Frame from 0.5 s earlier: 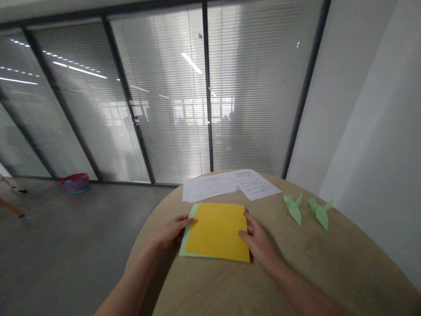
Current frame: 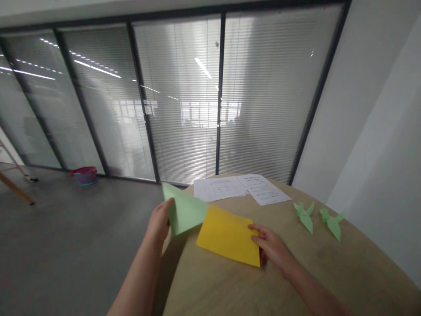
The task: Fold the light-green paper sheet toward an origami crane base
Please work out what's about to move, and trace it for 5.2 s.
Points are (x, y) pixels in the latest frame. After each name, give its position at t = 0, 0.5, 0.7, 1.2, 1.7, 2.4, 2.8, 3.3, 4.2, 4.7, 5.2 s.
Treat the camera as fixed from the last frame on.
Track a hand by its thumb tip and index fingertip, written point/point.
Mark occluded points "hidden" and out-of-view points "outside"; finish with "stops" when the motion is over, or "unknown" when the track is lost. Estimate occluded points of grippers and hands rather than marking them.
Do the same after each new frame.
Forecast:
light-green paper sheet: (185, 212) (158, 177) (184, 171) (253, 234) (254, 236) (257, 232) (258, 237) (253, 240) (262, 278) (264, 253) (265, 262)
yellow paper sheet: (228, 235) (189, 233) (189, 224) (184, 217) stops
left hand: (174, 199)/(174, 203) (143, 167)/(144, 169) (164, 161)/(169, 158) (236, 214)/(237, 218) (239, 217)/(238, 223) (238, 217)/(231, 205) (241, 223)/(240, 214) (235, 219)/(234, 219) (246, 225)/(248, 221) (252, 223)/(248, 227) (256, 226)/(250, 238)
right hand: (250, 237)/(247, 228) (213, 238)/(209, 233) (202, 228)/(200, 222) (281, 218)/(264, 226) (271, 232)/(267, 229) (276, 227)/(272, 225) (277, 228)/(273, 228) (284, 229)/(280, 224) (264, 266)/(254, 250) (261, 246)/(261, 231) (260, 251)/(263, 232)

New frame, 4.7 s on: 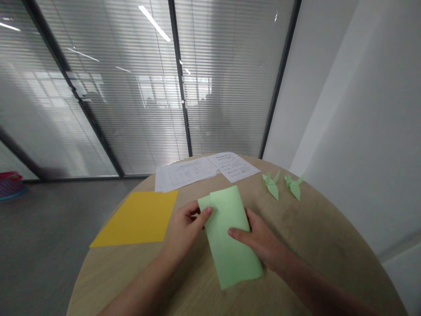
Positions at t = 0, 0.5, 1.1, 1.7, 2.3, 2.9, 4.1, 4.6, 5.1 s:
light-green paper sheet: (230, 239) (231, 249) (241, 264) (242, 266) (244, 266) (241, 266) (245, 269) (246, 269) (243, 265)
left hand: (215, 210)/(212, 215) (219, 213)/(214, 228) (223, 223)/(219, 228) (226, 223)/(224, 228) (226, 223)/(223, 230) (223, 219)/(218, 229) (221, 227)/(223, 221) (219, 223)/(223, 213) (230, 224)/(222, 238)
right hand: (226, 232)/(229, 214) (225, 238)/(229, 215) (233, 227)/(231, 219) (235, 223)/(232, 227) (235, 225)/(233, 229) (236, 222)/(233, 226) (235, 228)/(228, 230) (235, 225)/(230, 228) (238, 218)/(235, 222)

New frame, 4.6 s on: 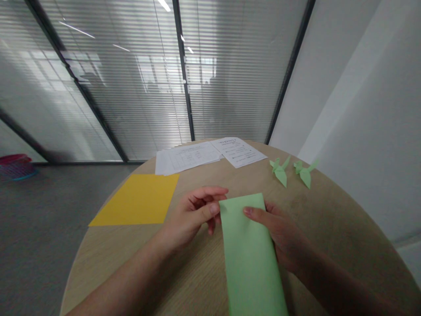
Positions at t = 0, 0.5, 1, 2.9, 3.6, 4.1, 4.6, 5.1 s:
light-green paper sheet: (251, 255) (248, 251) (239, 250) (258, 203) (259, 200) (250, 200) (241, 195) (231, 205)
left hand: (221, 205)/(226, 196) (234, 208)/(224, 222) (227, 204)/(222, 218) (202, 193)/(198, 205) (201, 186)/(201, 201) (193, 184)/(193, 195) (196, 178)/(186, 188) (200, 196)/(199, 202)
right hand: (240, 208)/(233, 212) (243, 201)/(239, 206) (245, 196)/(237, 197) (300, 176)/(297, 182) (295, 186)/(302, 183) (295, 175)/(295, 180) (287, 172)/(287, 181) (256, 190)/(257, 194)

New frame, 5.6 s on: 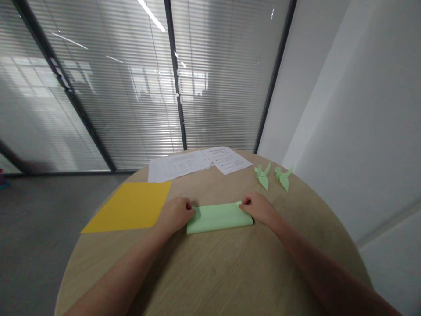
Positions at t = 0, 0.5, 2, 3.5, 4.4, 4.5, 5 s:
light-green paper sheet: (219, 217) (220, 217) (222, 218) (226, 221) (223, 223) (220, 223) (216, 256)
left hand: (190, 211)/(190, 214) (190, 210)/(198, 202) (211, 233)/(209, 219) (221, 230)/(210, 213) (215, 215)/(209, 206) (212, 207)/(208, 203) (211, 211)/(211, 224)
right hand: (242, 206)/(243, 208) (241, 205)/(237, 193) (237, 229)/(232, 213) (241, 210)/(241, 201) (242, 208)/(244, 210) (240, 208)/(244, 209) (252, 229)/(259, 227)

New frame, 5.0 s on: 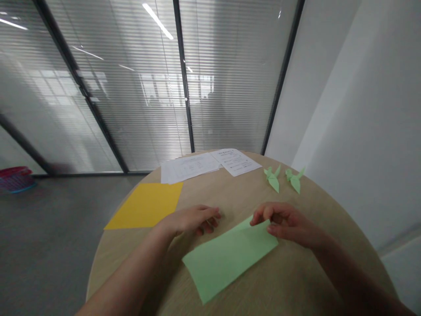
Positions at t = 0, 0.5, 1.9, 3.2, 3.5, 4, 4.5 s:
light-green paper sheet: (230, 255) (249, 262) stops
left hand: (223, 211)/(222, 224) (246, 234)/(246, 223) (246, 222)/(243, 233) stops
right hand: (266, 229)/(273, 228) (284, 234)/(286, 234) (250, 223)/(252, 234) (248, 226)/(249, 231) (250, 222)/(249, 232) stops

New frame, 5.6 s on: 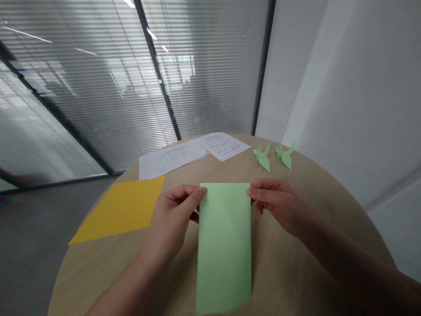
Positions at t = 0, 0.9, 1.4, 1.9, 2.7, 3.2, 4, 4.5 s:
light-green paper sheet: (225, 244) (226, 247) (232, 265) (230, 243) (243, 185) (248, 188) (227, 207) (239, 238)
left hand: (206, 190)/(205, 200) (210, 192)/(207, 202) (229, 209)/(223, 222) (232, 216)/(224, 233) (199, 186)/(200, 197) (197, 188)/(198, 200) (208, 197)/(205, 205) (224, 211)/(222, 216)
right hand: (244, 194)/(248, 200) (246, 187)/(252, 196) (232, 213)/(231, 217) (243, 193)/(247, 200) (282, 159)/(278, 167) (286, 169)/(289, 174) (269, 172)/(268, 159) (244, 216)/(255, 238)

